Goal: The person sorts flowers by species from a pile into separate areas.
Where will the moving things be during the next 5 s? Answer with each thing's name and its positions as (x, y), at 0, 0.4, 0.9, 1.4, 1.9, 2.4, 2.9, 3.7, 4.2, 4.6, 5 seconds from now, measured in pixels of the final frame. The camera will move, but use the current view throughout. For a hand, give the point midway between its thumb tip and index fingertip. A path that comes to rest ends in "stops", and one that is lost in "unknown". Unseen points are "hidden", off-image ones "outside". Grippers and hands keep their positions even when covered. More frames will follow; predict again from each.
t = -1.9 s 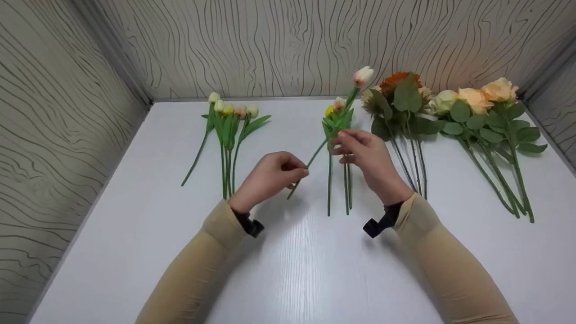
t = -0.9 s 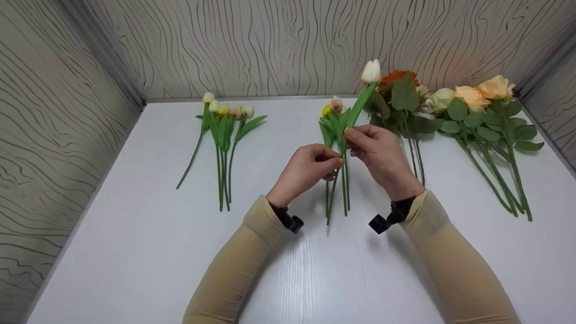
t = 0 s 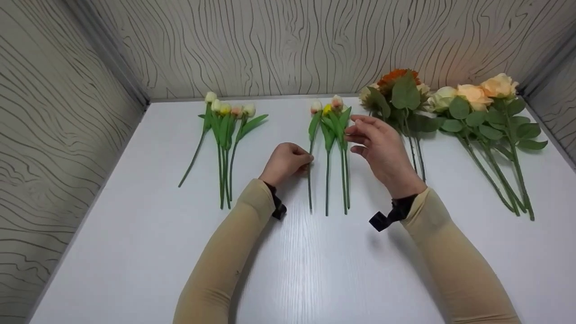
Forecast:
white tulip: (202, 138) (202, 138) (202, 138) (202, 138) (202, 138) (198, 140) (190, 127) (354, 132) (341, 139) (338, 141) (326, 145)
left hand: (319, 167) (317, 168) (314, 169) (234, 157) (199, 168) (194, 170) (202, 158) (355, 178) (348, 173) (346, 173) (332, 171)
right hand: (361, 128) (360, 129) (354, 133) (314, 171) (296, 199) (296, 198) (306, 182) (363, 129) (351, 139) (347, 142) (350, 137)

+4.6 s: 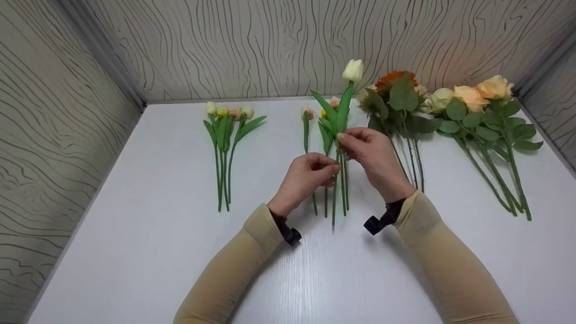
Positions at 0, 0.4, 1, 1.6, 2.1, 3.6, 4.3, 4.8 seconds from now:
white tulip: (338, 142) (327, 147) (289, 156) (297, 158) (296, 153) stops
yellow tulip: (221, 151) (221, 151) (221, 151) (221, 151) (221, 151) (216, 152) (343, 141) (342, 138)
left hand: (345, 175) (332, 172) (295, 172) (303, 175) (292, 170) (228, 166) (343, 167) (350, 170)
right hand: (346, 143) (349, 139) (349, 139) (347, 141) (339, 147) (298, 186) (343, 138) (345, 140)

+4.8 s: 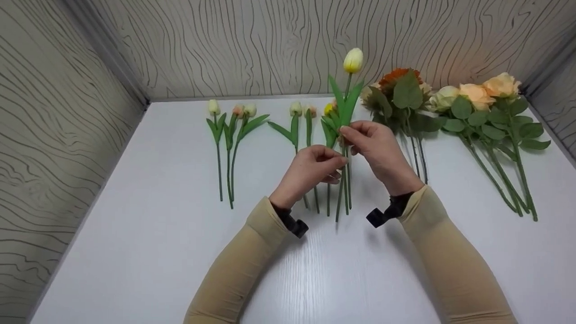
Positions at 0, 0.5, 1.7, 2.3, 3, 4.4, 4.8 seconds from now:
yellow tulip: (345, 137) (328, 145) (312, 152) stops
white tulip: (218, 149) (218, 149) (218, 149) (218, 149) (211, 156) (348, 128) (344, 131)
left hand: (352, 169) (335, 165) (311, 167) (226, 170) (218, 186) (349, 176) (348, 172)
right hand: (348, 138) (353, 128) (346, 137) (305, 181) (298, 193) (352, 130) (350, 134)

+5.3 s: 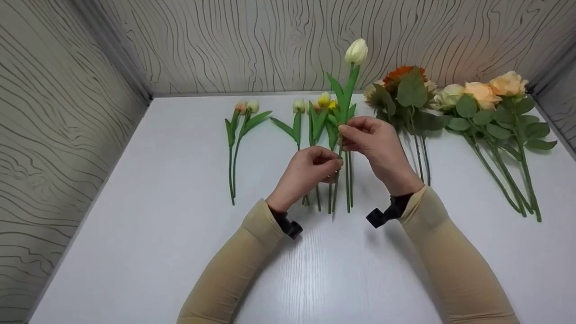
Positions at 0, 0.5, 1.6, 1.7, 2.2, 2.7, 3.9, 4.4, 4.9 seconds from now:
white tulip: (342, 131) (342, 133) (310, 145) (310, 145) (305, 145) stops
pale pink tulip: (230, 149) (230, 149) (230, 149) (230, 149) (230, 149) (230, 149) (220, 144) (336, 127) (349, 125)
left hand: (348, 170) (347, 169) (311, 167) (310, 167) (281, 161) (235, 170) (230, 162) (334, 160) (352, 171)
right hand: (349, 135) (347, 136) (349, 130) (349, 130) (338, 140) (305, 177) (311, 169) (343, 133) (352, 131)

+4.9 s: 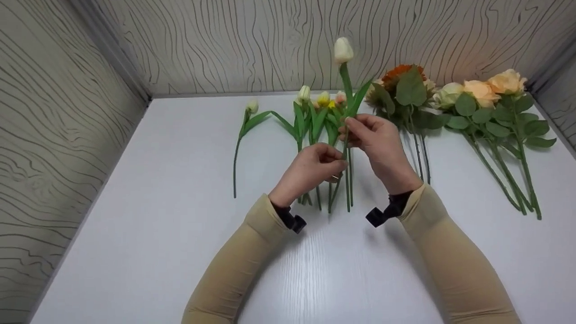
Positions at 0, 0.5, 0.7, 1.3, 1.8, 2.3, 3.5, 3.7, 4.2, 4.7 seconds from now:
pale pink tulip: (348, 124) (346, 125) (345, 126) (317, 139) stops
white tulip: (238, 147) (238, 147) (238, 147) (238, 147) (238, 147) (238, 147) (234, 150) (241, 146) (319, 133) (342, 129)
left hand: (351, 170) (350, 169) (349, 167) (324, 163) (321, 165) (309, 161) (232, 177) (247, 167) (319, 156) (343, 165)
right hand: (351, 130) (351, 131) (350, 131) (358, 121) (353, 126) (344, 134) (304, 183) (308, 174) (329, 143) (345, 133)

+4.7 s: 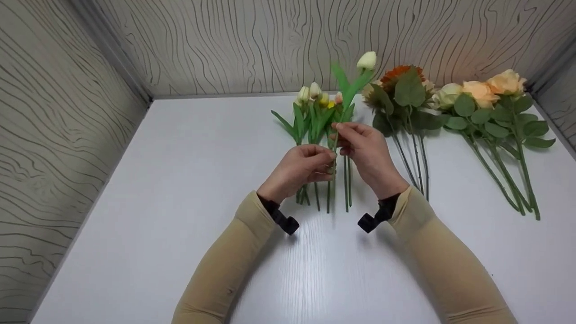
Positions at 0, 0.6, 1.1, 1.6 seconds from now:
left hand: (342, 165) (343, 173) (327, 157) unknown

